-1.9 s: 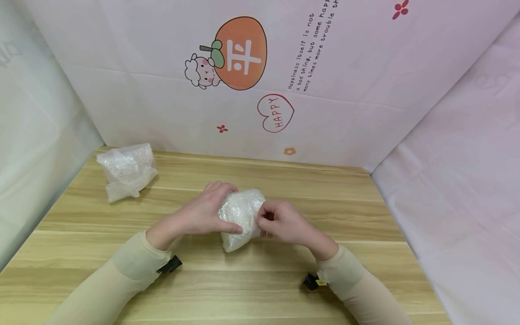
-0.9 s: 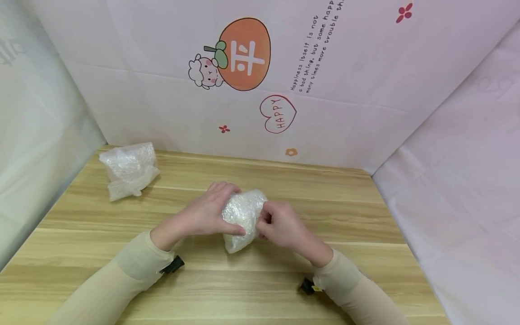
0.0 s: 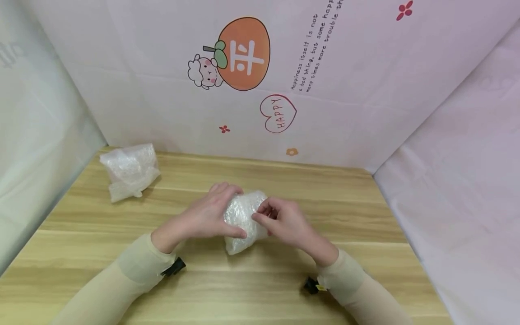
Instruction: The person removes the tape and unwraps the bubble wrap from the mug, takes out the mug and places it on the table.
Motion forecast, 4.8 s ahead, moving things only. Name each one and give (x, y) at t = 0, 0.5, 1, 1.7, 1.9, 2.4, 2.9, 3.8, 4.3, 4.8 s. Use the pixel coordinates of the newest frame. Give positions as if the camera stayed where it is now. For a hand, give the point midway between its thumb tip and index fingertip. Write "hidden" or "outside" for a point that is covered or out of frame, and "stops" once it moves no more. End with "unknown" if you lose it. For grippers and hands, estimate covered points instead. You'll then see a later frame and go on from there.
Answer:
bubble-wrapped mug: (245, 220) (245, 222) (246, 221) (243, 218) (241, 216) stops
clear tape piece: hidden hidden (260, 213) (263, 209) (263, 207) (264, 205) (286, 193) (299, 193) (283, 206) (281, 209)
left hand: (251, 214) (251, 216) (250, 216) (244, 209) (241, 206) stops
right hand: (261, 218) (263, 218) (266, 216) (269, 212) (271, 209) (274, 209) (296, 191) (310, 189) (290, 206) (287, 208)

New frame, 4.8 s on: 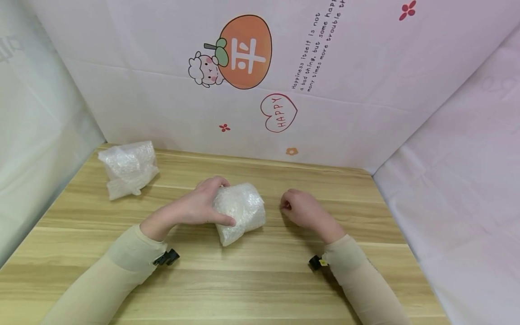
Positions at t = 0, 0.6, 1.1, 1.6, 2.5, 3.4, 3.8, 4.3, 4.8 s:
right hand: (287, 208) (278, 199) (269, 205) (269, 207) (270, 212) stops

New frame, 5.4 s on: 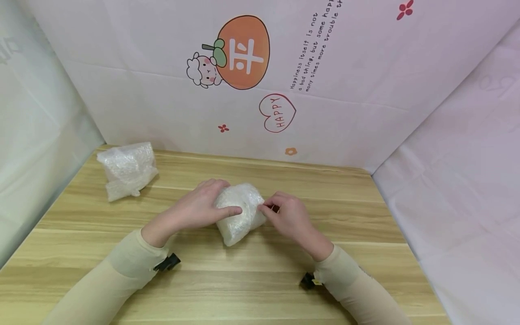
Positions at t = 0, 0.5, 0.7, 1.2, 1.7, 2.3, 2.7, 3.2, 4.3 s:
left hand: (240, 197) (241, 196) (241, 197) (242, 198) (247, 206) stops

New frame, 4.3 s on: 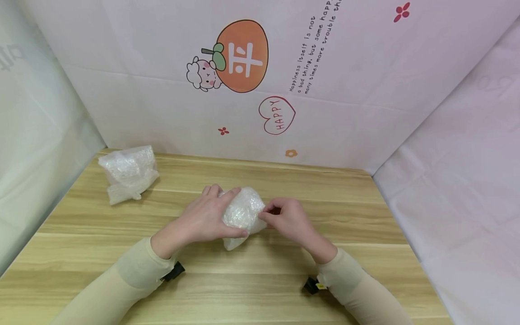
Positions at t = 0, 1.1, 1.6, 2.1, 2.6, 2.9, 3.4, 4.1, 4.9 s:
clear tape piece: (259, 214) (272, 197) (276, 196) (279, 196) (291, 195) (287, 196) (292, 203) stops
right hand: (265, 217) (278, 202) (286, 201) (291, 199) (297, 192) (295, 201) (302, 208) (301, 211) (304, 207)

